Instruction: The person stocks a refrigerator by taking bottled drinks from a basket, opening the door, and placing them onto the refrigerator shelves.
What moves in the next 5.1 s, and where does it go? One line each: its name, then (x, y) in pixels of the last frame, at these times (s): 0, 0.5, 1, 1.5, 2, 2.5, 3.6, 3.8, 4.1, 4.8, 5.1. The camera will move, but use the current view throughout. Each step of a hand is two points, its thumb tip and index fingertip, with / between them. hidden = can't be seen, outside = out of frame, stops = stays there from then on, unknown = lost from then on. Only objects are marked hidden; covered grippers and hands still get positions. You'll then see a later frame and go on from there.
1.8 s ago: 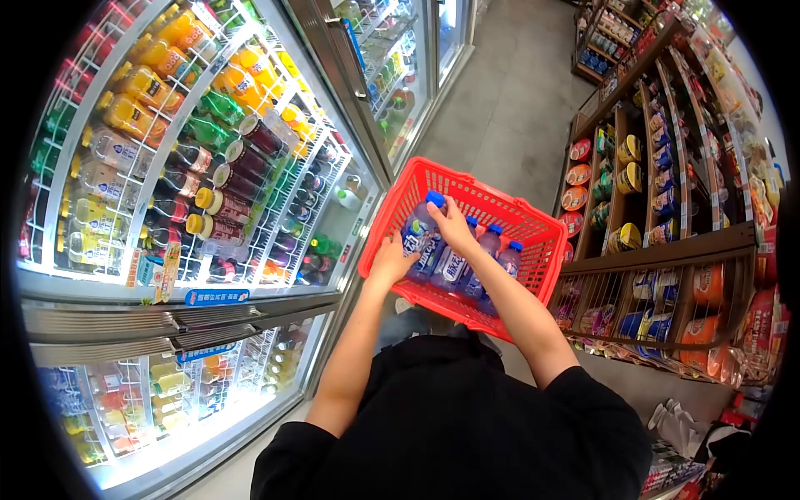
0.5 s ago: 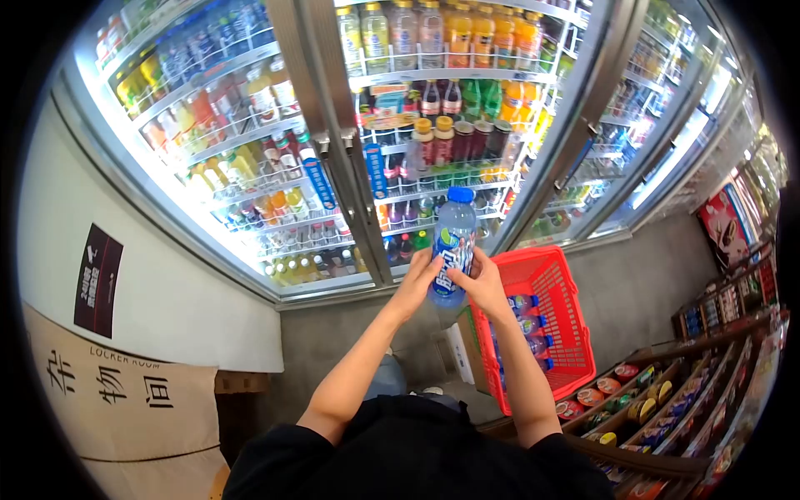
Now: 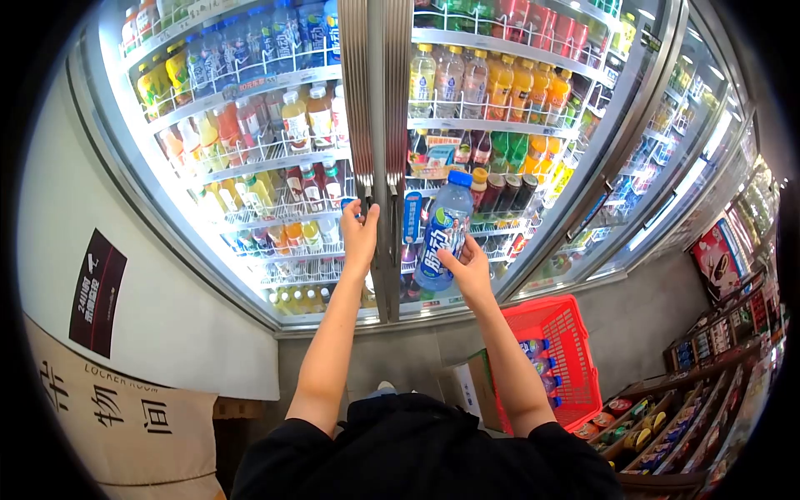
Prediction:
blue drink bottle with illustrated label: (444, 231) (412, 204) (408, 223) (408, 273) (361, 338) (325, 343) (205, 219) (204, 211) (198, 187) (255, 65) (258, 28)
glass refrigerator door with steel frame: (250, 162) (264, 140) (265, 163) (253, 202) (209, 282) (89, 277) stops
left hand: (372, 205)/(360, 202) (373, 185)/(372, 210) (372, 193)/(380, 214) (347, 293)/(356, 307) (276, 435)/(256, 438) (281, 337)/(288, 319) (195, 244)/(196, 221) (195, 237)/(194, 216) (190, 210)/(187, 195) (247, 81)/(241, 65) (254, 43)/(248, 24)
right hand: (439, 254)/(449, 233) (403, 221)/(417, 207) (401, 241)/(419, 222) (404, 299)/(421, 269) (362, 370)/(376, 327) (329, 381)/(343, 330) (205, 252)/(218, 210) (204, 241)/(216, 200) (199, 212)/(215, 170) (254, 87)/(270, 55) (263, 44)/(273, 11)

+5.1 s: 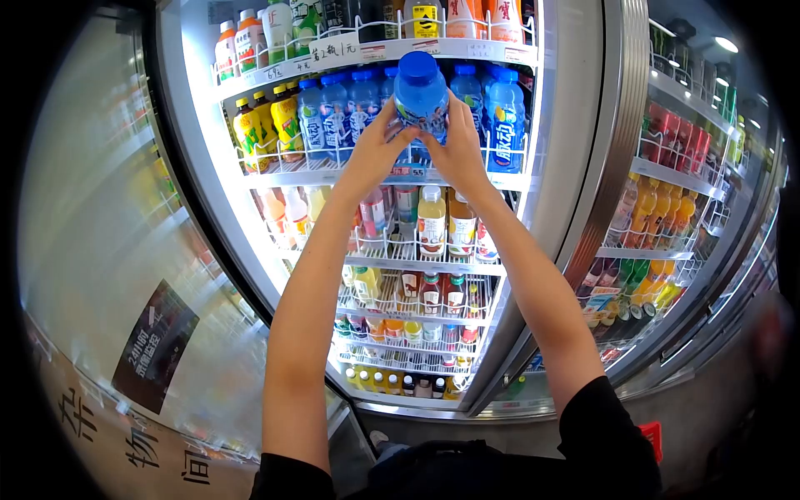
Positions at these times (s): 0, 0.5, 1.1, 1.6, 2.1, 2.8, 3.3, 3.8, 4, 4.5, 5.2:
blue drink bottle with illustrated label: (420, 106) (426, 100) (428, 114) (433, 121) stops
left hand: (418, 130)/(402, 94) (420, 119)/(408, 97) (424, 129)/(406, 119) (424, 185)/(407, 158) (452, 334)/(453, 315) (511, 468)/(520, 458) (564, 492)/(570, 486) (625, 481)/(627, 476) (624, 479)/(625, 474) (617, 471)/(618, 458) (599, 474)/(600, 467)
right hand: (426, 133)/(446, 88) (423, 125)/(449, 95) (428, 134)/(458, 110) (432, 194)/(452, 154) (511, 351)/(516, 326) (576, 485)/(583, 472) outside (638, 499)/(639, 493) (637, 490)/(635, 485) (626, 474)/(624, 471) (620, 472)/(617, 469)

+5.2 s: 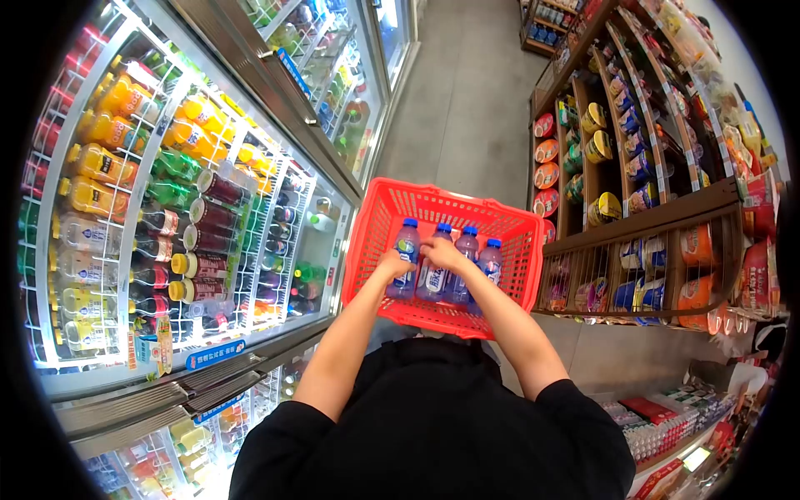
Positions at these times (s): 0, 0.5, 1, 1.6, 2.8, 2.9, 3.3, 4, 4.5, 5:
blue drink bottle with dark blue lime label: (404, 259) (409, 248) (324, 333) (220, 422) (287, 448) (297, 455) (326, 496) outside outside outside
glass refrigerator door with steel frame: (188, 437) (188, 437) (188, 437) (163, 469) (197, 488) (210, 495) outside outside stops
left hand: (411, 269)/(404, 260) (424, 273)/(391, 255) (335, 360)/(299, 330) (183, 422)/(191, 409) (225, 455)/(247, 443) (245, 471)/(269, 460) outside outside outside outside
right hand: (421, 248)/(418, 245) (418, 265)/(412, 257) (327, 349)/(323, 311) (225, 433)/(218, 408) (295, 458)/(284, 433) (306, 463)/(294, 441) outside/(317, 483) outside/(288, 494) outside outside

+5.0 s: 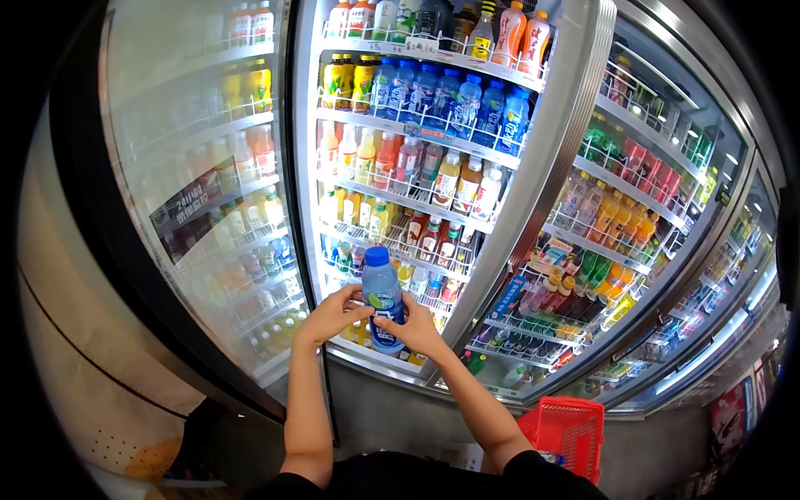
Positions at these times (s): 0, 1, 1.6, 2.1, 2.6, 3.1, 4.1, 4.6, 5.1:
blue drink bottle with dark blue lime label: (382, 301) (440, 174) (478, 127) (485, 102) (497, 97) (494, 104) (492, 110) (497, 119) hidden
left hand: (374, 311)/(368, 290) (428, 182)/(423, 171) (476, 141)/(470, 119) (486, 116)/(470, 96) (489, 104)/(484, 90) (492, 103)/(484, 92) (489, 109)/(482, 116) (486, 129)/(483, 130) (493, 214)/(496, 213)
right hand: (376, 322)/(390, 294) (433, 191)/(450, 170) (480, 141)/(494, 115) (485, 115)/(501, 99) (490, 108)/(512, 97) (490, 107)/(510, 100) (487, 115)/(503, 115) (487, 147)/(503, 135) (527, 239)/(540, 226)

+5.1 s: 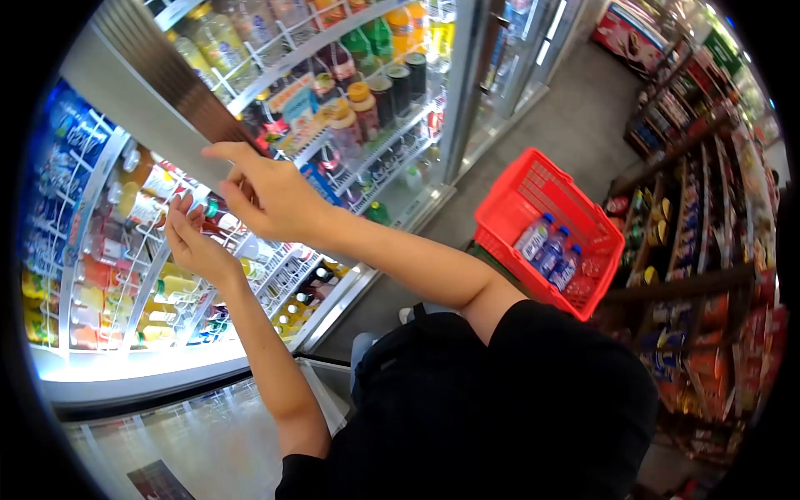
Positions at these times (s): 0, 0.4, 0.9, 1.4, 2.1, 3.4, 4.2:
blue drink bottle with white lime label: (534, 236) (534, 236) (534, 236) (534, 236) (536, 239) (554, 209) (413, 194)
left hand: (174, 214)/(180, 196) (299, 234)/(293, 219) (445, 271)/(444, 256) (536, 224)/(538, 212) (545, 245)/(535, 235) (570, 221)/(555, 210) (412, 235)/(388, 204)
right hand: (227, 192)/(215, 153) (396, 202)/(398, 173) (557, 248)/(557, 232) (596, 227)/(595, 218) (561, 226)/(558, 223) (563, 212)/(554, 212) (424, 225)/(418, 192)

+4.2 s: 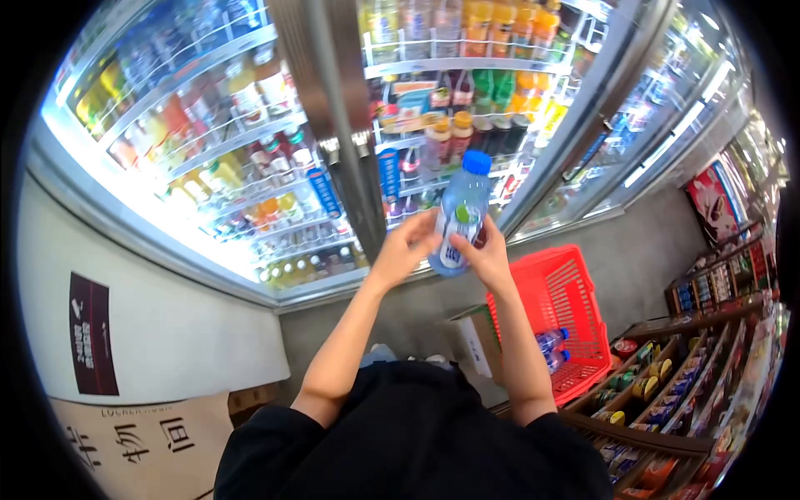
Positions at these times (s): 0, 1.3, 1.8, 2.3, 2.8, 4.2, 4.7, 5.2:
blue drink bottle with white lime label: (459, 215) (417, 271) (369, 333) (358, 342) (315, 290) (144, 213) (169, 92) (160, 25)
glass refrigerator door with steel frame: (206, 156) (180, 223) (206, 360) (78, 315) stops
left hand: (441, 240)/(436, 209) (326, 218)/(336, 249) (285, 405)/(281, 407) (333, 358)/(318, 333) (289, 315)/(282, 270) (124, 234)/(127, 217) (149, 115)/(154, 102) (140, 47)/(144, 37)
right hand: (454, 238)/(464, 214) (411, 291)/(420, 266) (369, 364)/(369, 330) (363, 378)/(363, 339) (310, 332)/(315, 288) (140, 241)/(142, 195) (171, 117)/(172, 70) (164, 47)/(170, 13)

